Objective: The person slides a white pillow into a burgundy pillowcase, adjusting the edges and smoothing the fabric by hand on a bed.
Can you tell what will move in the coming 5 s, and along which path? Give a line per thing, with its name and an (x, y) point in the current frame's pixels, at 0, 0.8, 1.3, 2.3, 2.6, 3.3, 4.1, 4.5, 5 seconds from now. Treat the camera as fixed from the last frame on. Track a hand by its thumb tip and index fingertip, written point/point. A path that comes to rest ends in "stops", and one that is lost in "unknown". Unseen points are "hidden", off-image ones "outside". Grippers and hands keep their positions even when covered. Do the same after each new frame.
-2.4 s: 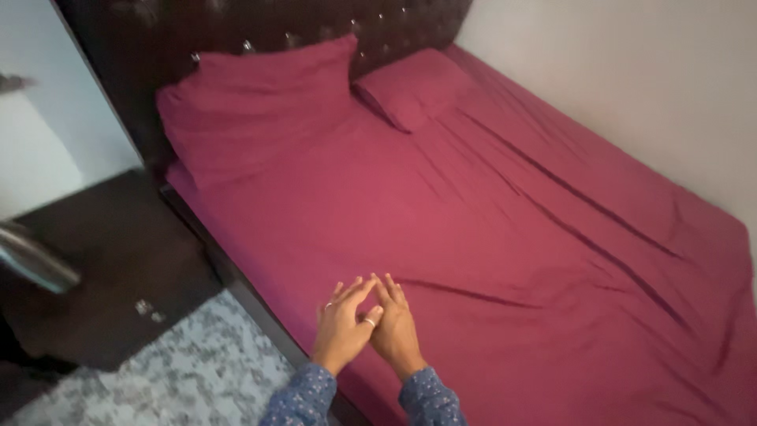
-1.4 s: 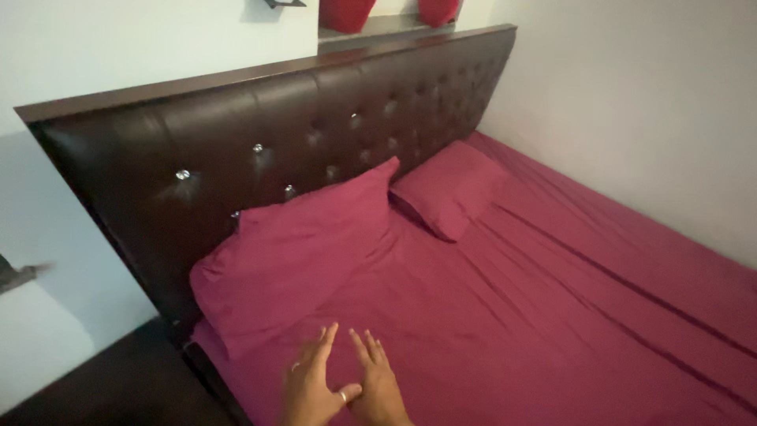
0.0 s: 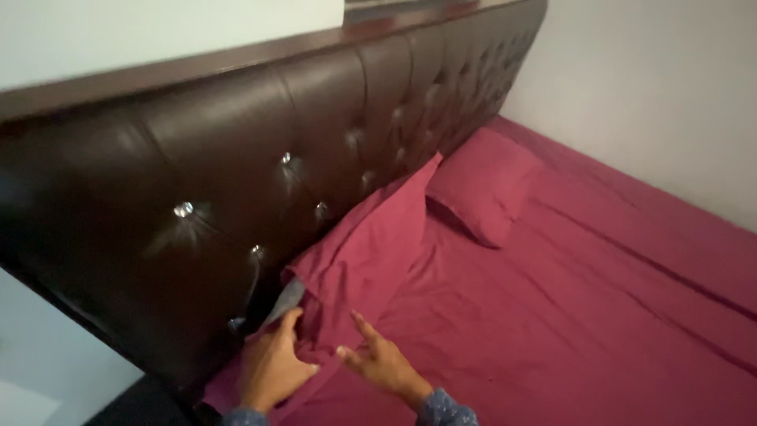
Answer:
burgundy pillowcase: (355, 263) (422, 287) (452, 286) (464, 218) (425, 242) (427, 268) (419, 302) (431, 290) (446, 297)
white pillow: (287, 298) (345, 354) (391, 345) (422, 310) hidden hidden hidden hidden hidden
left hand: (313, 366)/(296, 311) (363, 407)/(351, 373) (432, 402)/(408, 367) (469, 347)/(454, 334) (395, 360)/(388, 352) (425, 390)/(406, 376) (414, 381)/(404, 373) (424, 396)/(413, 392) (448, 416)/(438, 421)
right hand: (343, 356)/(358, 314) (403, 346)/(397, 325) (449, 313)/(448, 299) (419, 258)/(431, 254) (393, 357)/(381, 325) (439, 393)/(442, 345) (430, 396)/(424, 374) (455, 416)/(451, 359) outside/(473, 396)

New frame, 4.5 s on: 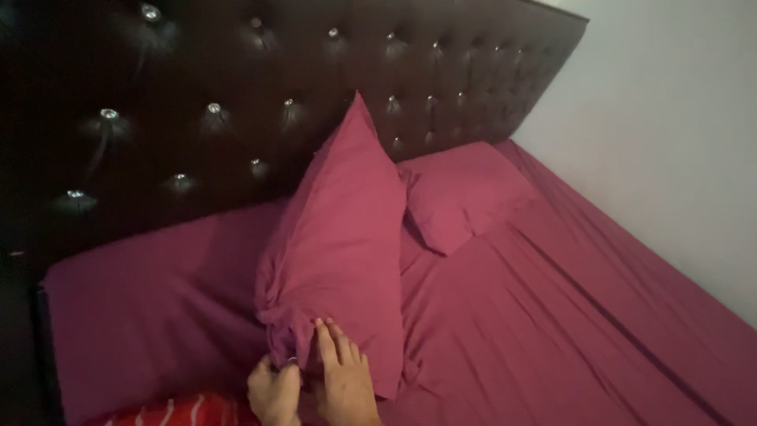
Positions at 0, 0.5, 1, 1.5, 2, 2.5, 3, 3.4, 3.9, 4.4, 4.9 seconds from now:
burgundy pillowcase: (341, 254) (360, 272) (348, 284) (348, 279) (352, 278) (344, 283) (342, 274) (342, 277) (344, 274) (346, 269) (349, 268)
white pillow: hidden hidden (296, 381) (288, 389) (281, 384) (277, 392) (280, 383) (301, 393) (288, 393) (290, 388) (298, 388)
left hand: (295, 365)/(290, 359) (320, 401)/(309, 405) (305, 397)/(309, 366) outside/(307, 401) outside/(314, 402) (325, 417)/(308, 386) (308, 410)/(314, 393) (285, 409)/(288, 409) outside/(343, 403) (367, 396)/(347, 403) (356, 417)/(370, 400)
right hand: (306, 386)/(325, 323) (331, 424)/(341, 378) (330, 400)/(343, 368) (323, 411)/(332, 395) (354, 389)/(363, 381) outside/(338, 415) (340, 415)/(347, 406) (361, 400)/(372, 391) outside/(368, 423) outside/(368, 400) (361, 412)/(385, 398)

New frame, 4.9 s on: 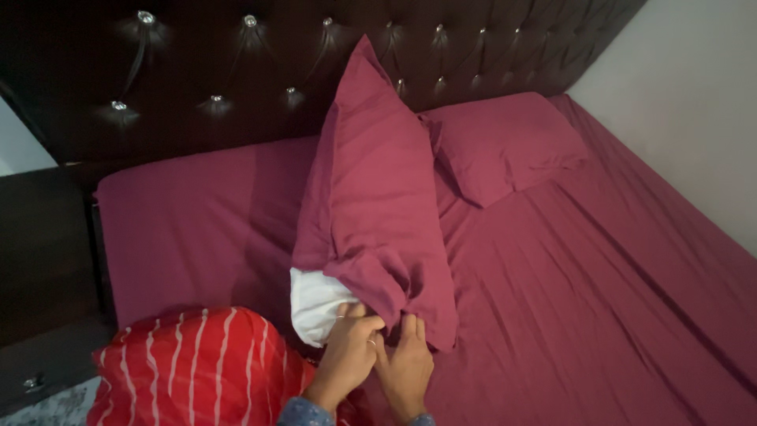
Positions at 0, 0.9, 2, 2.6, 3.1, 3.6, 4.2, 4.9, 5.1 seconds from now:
burgundy pillowcase: (373, 201) (369, 195) (361, 203) (362, 201) (364, 201) (366, 201) (370, 198) (371, 199) (358, 195)
white pillow: (319, 305) (323, 301) (305, 307) (297, 305) (305, 312) (306, 312) (323, 307) (329, 322) (332, 326)
left hand: (372, 336)/(386, 323) (320, 302)/(329, 289) (381, 328)/(384, 342) (376, 344)/(380, 350) (384, 340)/(388, 350) (385, 339)/(384, 343) (369, 324)/(376, 340) (307, 279)/(273, 259) (309, 290)/(246, 274)
right hand: (378, 334)/(401, 325) (411, 332)/(425, 312) (423, 337)/(423, 345) (488, 304)/(481, 320) (392, 339)/(412, 298) (395, 348)/(407, 346) (519, 334)/(517, 332) (380, 308)/(379, 288) (384, 302)/(386, 289)

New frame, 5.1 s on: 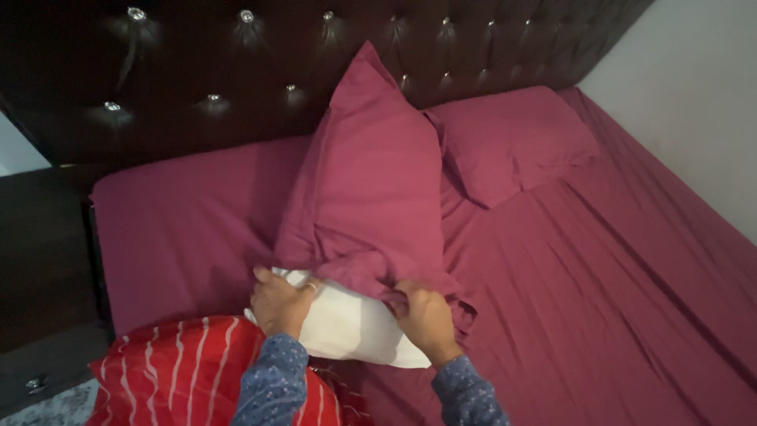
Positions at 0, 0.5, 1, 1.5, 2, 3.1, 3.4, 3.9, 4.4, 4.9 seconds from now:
burgundy pillowcase: (369, 189) (379, 193) (374, 162) (370, 177) (370, 177) (366, 182) (368, 192) (363, 187) (360, 188) (372, 205)
white pillow: (341, 322) (362, 341) (362, 304) (362, 306) (357, 311) (340, 320) (331, 325) (329, 318) (326, 323) (333, 335)
left hand: (317, 285)/(254, 268) (346, 314)/(323, 288) (316, 322)/(328, 300) (345, 340)/(332, 309) (390, 345)/(399, 309) (354, 374)/(363, 354) (426, 379)/(428, 358) (415, 365)/(418, 358) (401, 390)/(401, 380) (399, 380)/(402, 340)
right hand: (394, 300)/(396, 286) (330, 287)/(318, 265) (342, 205)/(343, 197) (350, 282)/(347, 258) (409, 307)/(409, 281) (429, 268)/(428, 255) (443, 333)/(461, 329) (438, 301)/(426, 300) (432, 253)/(429, 256) (428, 299)/(439, 308)

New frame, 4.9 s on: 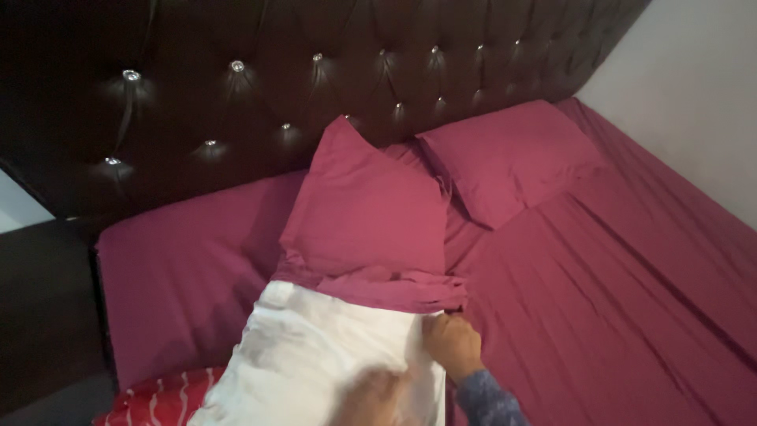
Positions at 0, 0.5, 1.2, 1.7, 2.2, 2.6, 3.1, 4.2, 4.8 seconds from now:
burgundy pillowcase: (367, 222) (350, 211) (354, 203) (365, 183) (362, 208) (362, 208) (364, 202) (365, 215) (452, 126)
white pillow: (331, 361) (317, 348) (321, 351) (344, 336) (332, 348) (327, 346) (329, 344) (325, 330) (456, 298)
left hand: (401, 407)/(402, 365) (318, 288)/(233, 268) (322, 298)/(290, 283) (335, 323)/(314, 297) (325, 309)/(278, 276) (436, 401)/(424, 356) outside/(420, 417) (338, 355)/(336, 292) (428, 326)/(405, 277)
right hand: (428, 318)/(440, 326) (341, 308)/(331, 272) (299, 247)/(314, 237) (336, 200)/(352, 203) (390, 311)/(387, 288) (406, 316)/(406, 287) (416, 300)/(426, 282) (411, 308)/(442, 307) (473, 204)/(486, 179)

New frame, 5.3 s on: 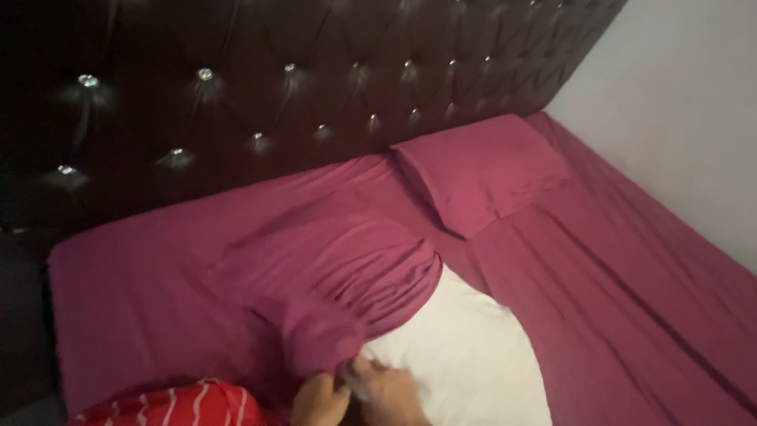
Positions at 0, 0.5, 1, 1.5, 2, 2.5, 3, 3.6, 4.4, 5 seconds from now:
burgundy pillowcase: (337, 278) (325, 276) (325, 274) (318, 269) (321, 279) (318, 283) (320, 281) (319, 288) (324, 277) (323, 274)
white pillow: (461, 355) (453, 364) (452, 357) (448, 358) (455, 358) (453, 355) (451, 350) (440, 355) (450, 394) (450, 403)
left hand: (348, 386)/(333, 377) (347, 368)/(344, 329) (328, 375)/(321, 334) (298, 355)/(297, 325) (356, 373)/(351, 330) (416, 340)/(416, 305) (425, 307)/(424, 285) (419, 296)/(413, 275) (346, 361)/(353, 319) (330, 344)/(328, 308)
right hand: (366, 389)/(358, 359) (366, 377)/(361, 345) (360, 384)/(352, 358) (394, 400)/(374, 385) (386, 387)/(398, 340) (426, 299)/(444, 285) (430, 299)/(450, 297) (441, 349)/(466, 334) (330, 404)/(356, 362) (363, 410)/(357, 400)

